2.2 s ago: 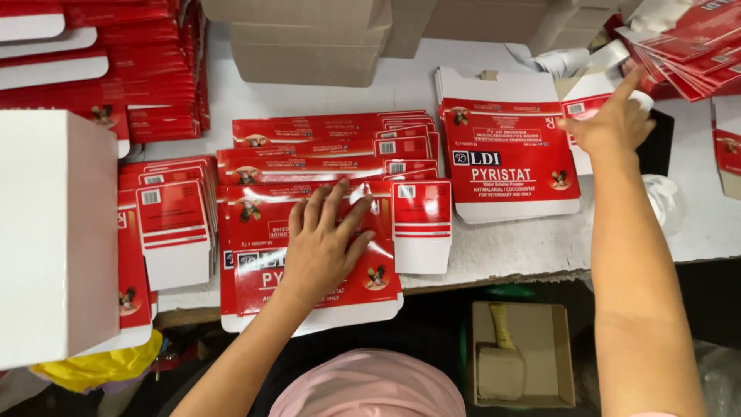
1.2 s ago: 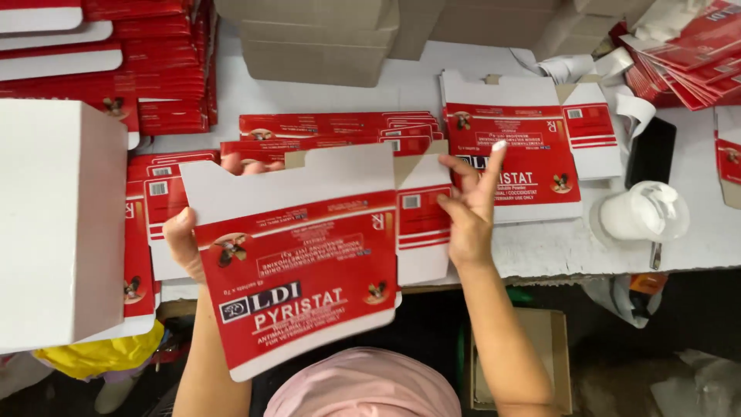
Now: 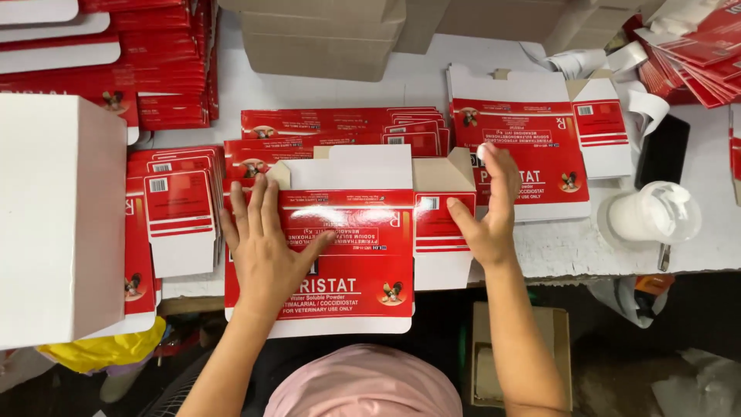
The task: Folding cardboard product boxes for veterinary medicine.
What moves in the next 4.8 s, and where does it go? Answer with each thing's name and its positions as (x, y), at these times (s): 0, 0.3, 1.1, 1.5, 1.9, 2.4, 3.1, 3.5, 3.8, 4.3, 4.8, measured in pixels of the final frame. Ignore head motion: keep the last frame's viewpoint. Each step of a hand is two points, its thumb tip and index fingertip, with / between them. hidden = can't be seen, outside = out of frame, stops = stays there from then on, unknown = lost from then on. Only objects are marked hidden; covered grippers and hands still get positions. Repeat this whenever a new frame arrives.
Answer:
red and white Pyristat carton: (345, 241) (342, 244) (331, 251) (366, 277) (359, 273) (360, 285) (335, 265) (352, 276) (336, 274) (336, 255) (335, 250)
left hand: (332, 238)/(269, 186) (329, 239)/(270, 193) (326, 239)/(257, 203) (284, 232)/(281, 188) (288, 212)/(294, 199) (299, 224)/(299, 224) (341, 232)/(271, 177) (336, 237)/(286, 191) (309, 216)/(263, 187) (351, 219)/(330, 170) (368, 233)/(362, 194)
right hand: (449, 204)/(492, 151) (448, 202)/(466, 170) (359, 223)/(359, 181) (481, 190)/(558, 137) (443, 192)/(474, 146) (458, 207)/(478, 170) (423, 234)/(441, 211) (488, 207)/(514, 152) (426, 190)/(450, 151) (503, 118)/(563, 75) (606, 100)/(694, 32)

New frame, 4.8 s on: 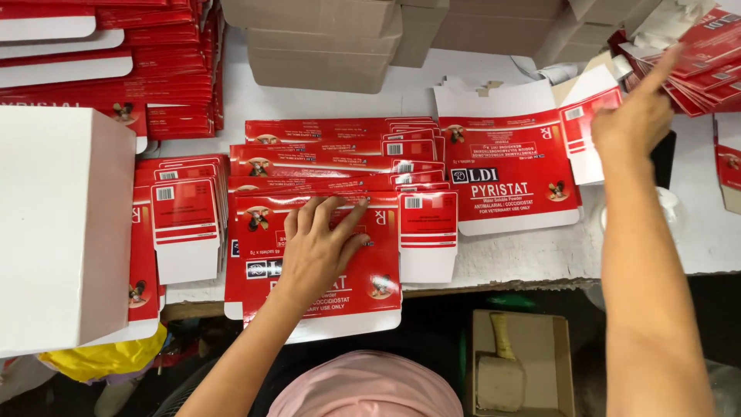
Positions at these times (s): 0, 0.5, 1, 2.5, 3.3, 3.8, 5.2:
red and white Pyristat carton: (521, 160) (299, 207) (340, 284) (339, 259) (341, 255) (335, 252) (336, 265)
left hand: (368, 241)/(363, 203) (340, 241)/(338, 203) (230, 206)/(234, 184) (322, 253)/(264, 194) (329, 253)/(272, 197) (328, 248)/(269, 196) (299, 231)/(254, 226)
right hand: (601, 114)/(685, 50) (524, 186)/(635, 117) (456, 207)/(498, 155) (613, 231)/(649, 220) (541, 232)/(562, 198) (448, 212)/(460, 181) (412, 199)/(438, 159)

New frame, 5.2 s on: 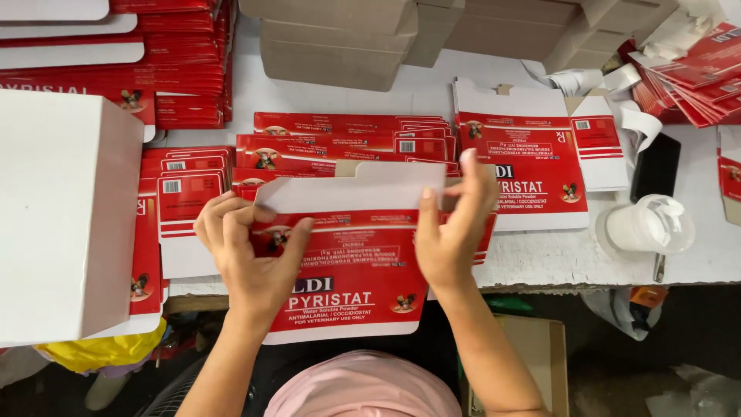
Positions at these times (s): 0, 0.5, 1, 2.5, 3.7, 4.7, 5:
red and white Pyristat carton: (353, 255) (398, 264) (353, 260) (343, 264) hidden (261, 326) hidden
red and white Pyristat carton: hidden hidden hidden hidden (330, 279) (344, 247) (354, 243)
left hand: (310, 222)/(268, 215) (322, 222)/(322, 181) (287, 205)/(271, 184) (352, 234)/(318, 184) (339, 245)/(335, 226) (275, 217)/(259, 177) (332, 238)/(284, 177)
right hand: (423, 194)/(453, 154) (506, 178)/(575, 127) (399, 174)/(404, 133) (511, 143)/(563, 113) (491, 208)/(564, 153) (455, 215)/(491, 151) (499, 216)/(555, 167)

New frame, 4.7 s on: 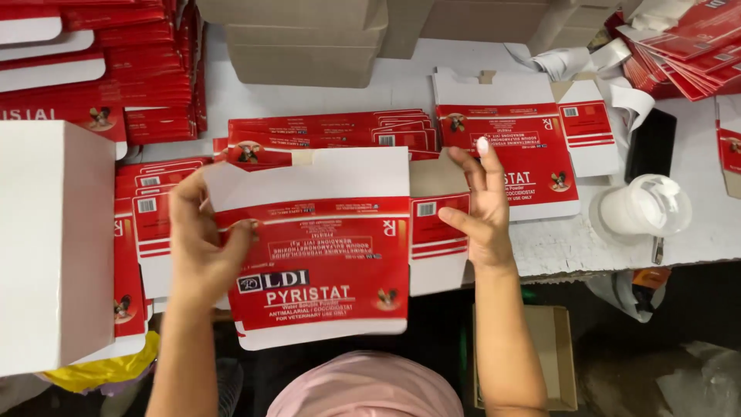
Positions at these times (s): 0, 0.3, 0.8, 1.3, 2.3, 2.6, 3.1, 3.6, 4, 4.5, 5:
red and white Pyristat carton: (330, 249) (343, 242) (334, 244) (334, 248) (332, 243) (334, 246) (323, 244) (370, 270) (324, 264) (324, 253) (319, 272)
left hand: (257, 222)/(238, 182) (319, 240)/(265, 180) (312, 239)/(260, 184) (310, 242)/(249, 186) (319, 232)/(255, 188) (310, 231)/(253, 187) (297, 227)/(241, 209) (294, 209)/(300, 190) (280, 216)/(252, 186) (325, 228)/(254, 178) (290, 210)/(268, 188)
right hand: (443, 210)/(479, 139) (491, 207)/(547, 153) (612, 224)/(644, 210) (688, 233)/(688, 209) (393, 211)/(396, 165) (287, 215)/(267, 179) (395, 197)/(422, 149) (469, 192)/(531, 137) (366, 168)/(361, 132) (428, 208)/(446, 182) (434, 190)/(448, 152)

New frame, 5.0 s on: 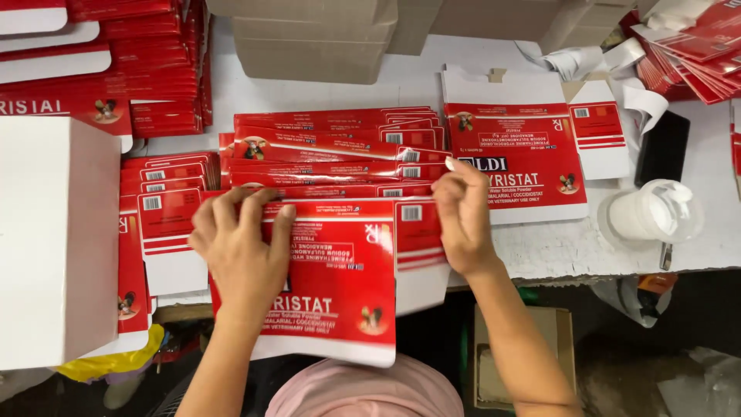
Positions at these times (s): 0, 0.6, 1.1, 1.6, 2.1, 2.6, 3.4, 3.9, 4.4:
red and white Pyristat carton: (324, 278) (339, 258) (341, 254) (341, 254) hidden hidden hidden hidden hidden
red and white Pyristat carton: (527, 148) (526, 149) (520, 143) (448, 194) (330, 276) (341, 255) (334, 244) (340, 249) (333, 249)
left hand: (296, 214)/(274, 191) (359, 237)/(345, 194) (368, 246)/(364, 209) (359, 240)/(355, 200) (217, 223)/(226, 211) (259, 219)/(233, 183) (323, 245)/(267, 188) stops
right hand: (443, 196)/(459, 157) (565, 110)/(642, 75) (571, 133)/(658, 82) unknown

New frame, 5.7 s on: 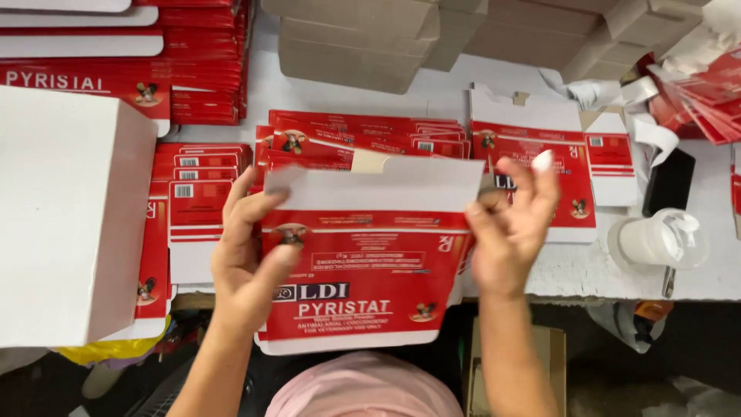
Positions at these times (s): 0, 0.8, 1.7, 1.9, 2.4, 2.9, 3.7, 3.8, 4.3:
red and white Pyristat carton: (361, 255) (356, 249) (355, 274) (355, 273) (361, 260) stops
left hand: (309, 242)/(285, 205) (361, 233)/(304, 179) (333, 220)/(294, 197) (368, 237)/(307, 167) (377, 225)/(362, 176) (364, 248)/(393, 215) (386, 246)/(372, 198) (393, 240)/(379, 194) (438, 223)/(422, 202)
right hand: (471, 207)/(540, 156) (408, 187)/(418, 152) (468, 209)/(475, 185) (451, 195)/(493, 161) (569, 145)/(650, 116) (606, 139)/(693, 99) (449, 212)/(497, 172) stops

